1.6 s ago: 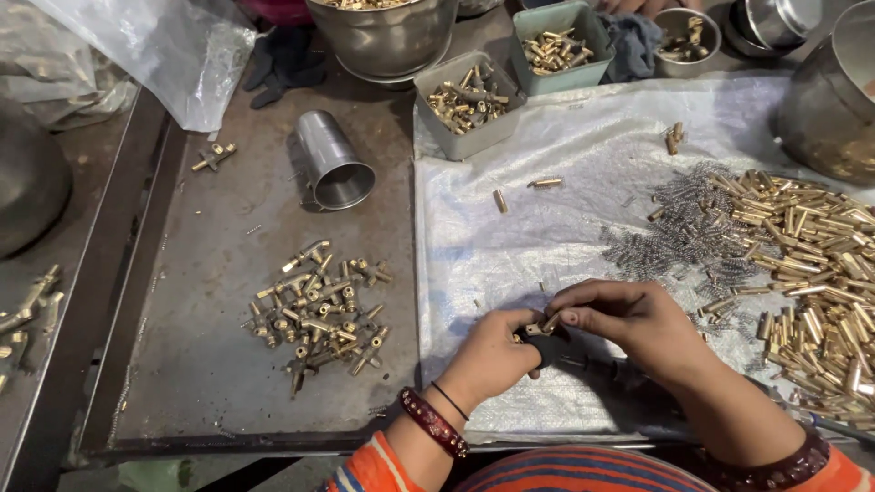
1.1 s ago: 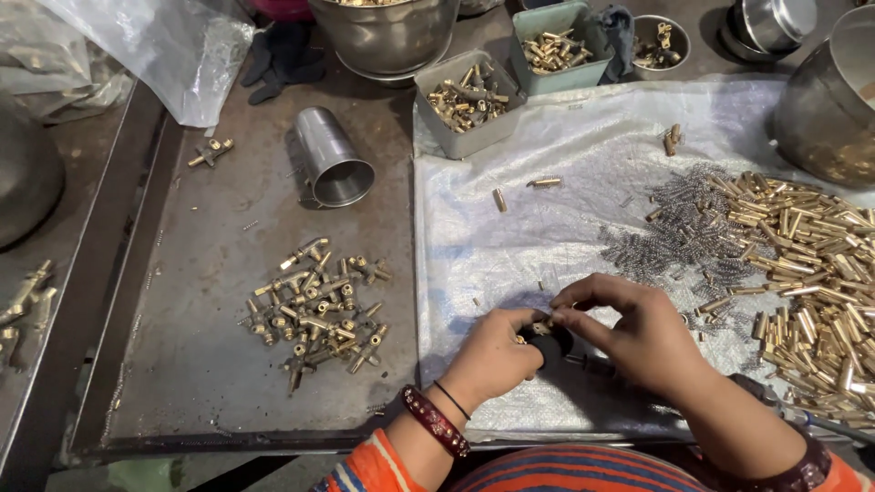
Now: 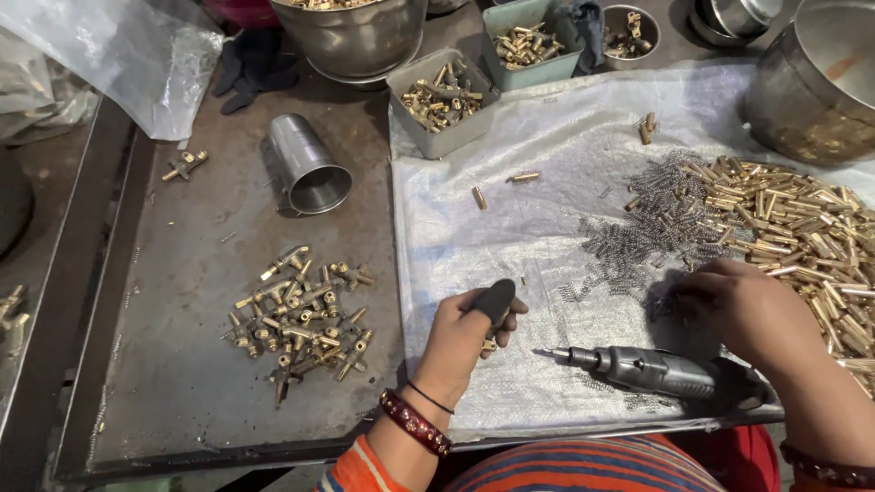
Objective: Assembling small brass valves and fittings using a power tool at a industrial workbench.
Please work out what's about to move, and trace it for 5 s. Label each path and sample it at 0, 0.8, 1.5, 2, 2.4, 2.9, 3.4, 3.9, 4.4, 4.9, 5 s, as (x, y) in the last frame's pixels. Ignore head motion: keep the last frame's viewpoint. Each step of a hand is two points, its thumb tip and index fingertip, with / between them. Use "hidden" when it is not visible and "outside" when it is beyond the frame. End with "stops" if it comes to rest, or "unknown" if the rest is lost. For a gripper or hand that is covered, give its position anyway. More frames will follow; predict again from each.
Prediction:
grey electric screwdriver: (662, 374) (662, 374) (662, 374) (662, 374) (670, 391) (731, 436) (778, 415) (823, 487) outside outside outside
brass valve: (488, 344) (493, 344) (504, 351) (490, 347) (504, 318) (495, 330) (495, 330) (495, 330) (498, 350) (501, 371) (506, 373)
left hand: (502, 290)/(518, 314) (493, 297)/(512, 312) (512, 300)/(528, 314) (492, 287)/(505, 291) (494, 300)/(510, 272) (593, 418)/(592, 392) (607, 427)/(609, 405) (612, 472)/(618, 426) (494, 346)/(504, 316) (510, 321)/(512, 349) (506, 318)/(521, 352)
right hand: (683, 302)/(682, 286) (525, 325)/(522, 306) (575, 195)/(576, 190) (582, 298)/(580, 279) (657, 409)/(650, 351) (720, 409)/(699, 353) (814, 355)/(808, 335) (737, 468)/(692, 369) (788, 459)/(834, 353) (663, 466)/(676, 401) (657, 468)/(669, 402)

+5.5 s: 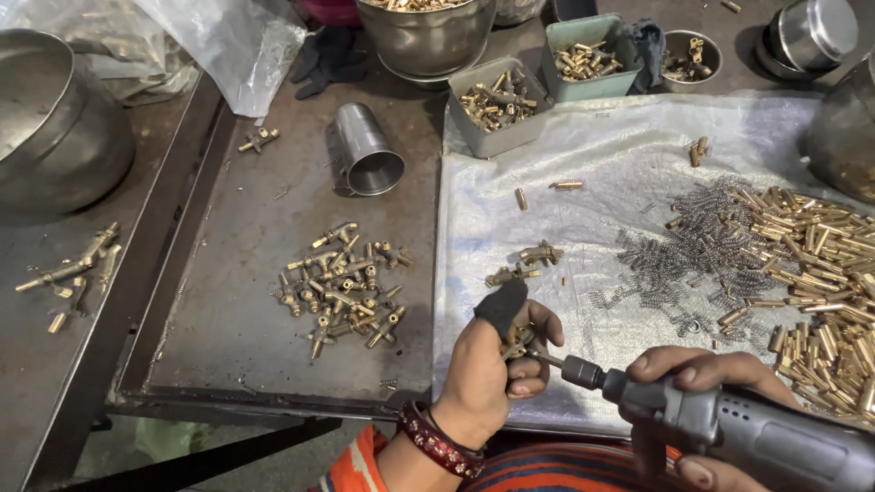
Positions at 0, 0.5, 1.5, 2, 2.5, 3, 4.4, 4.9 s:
grey electric screwdriver: (755, 433) (734, 375) (768, 389) (757, 448) (732, 457) (716, 450) (759, 438) (761, 434)
brass valve: (515, 344) (520, 357) (503, 352) (513, 354) (644, 438) hidden (518, 352) (527, 353)
left hand: (515, 292)/(545, 336) (515, 305)/(547, 338) (496, 305)/(534, 312) (506, 299)/(547, 319) (674, 482)/(704, 391) (676, 480)/(686, 387) (510, 294)/(560, 313) (517, 318)/(559, 310)
right hand: (672, 462)/(678, 383) (711, 382)/(670, 330) (734, 405)/(690, 336) (668, 469)/(686, 393) (629, 434)/(607, 385) (640, 464)/(645, 412) (670, 456)/(688, 384) (678, 452)/(698, 381)

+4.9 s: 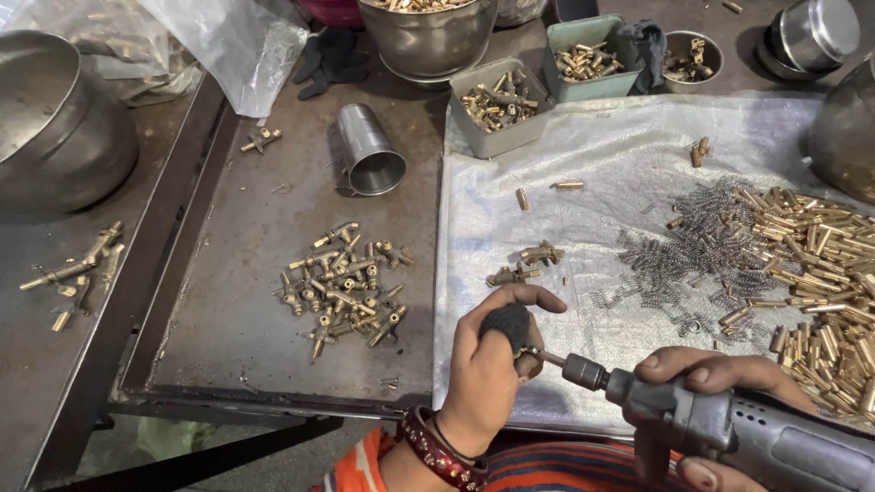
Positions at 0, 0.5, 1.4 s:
grey electric screwdriver: (759, 435) (760, 415) (763, 421)
brass valve: (525, 353) (529, 358) (532, 374)
left hand: (515, 318)/(557, 310) (511, 343)/(562, 322) (525, 344)/(571, 334)
right hand: (677, 453)/(696, 381) (704, 443)/(692, 361) (705, 448)/(685, 364)

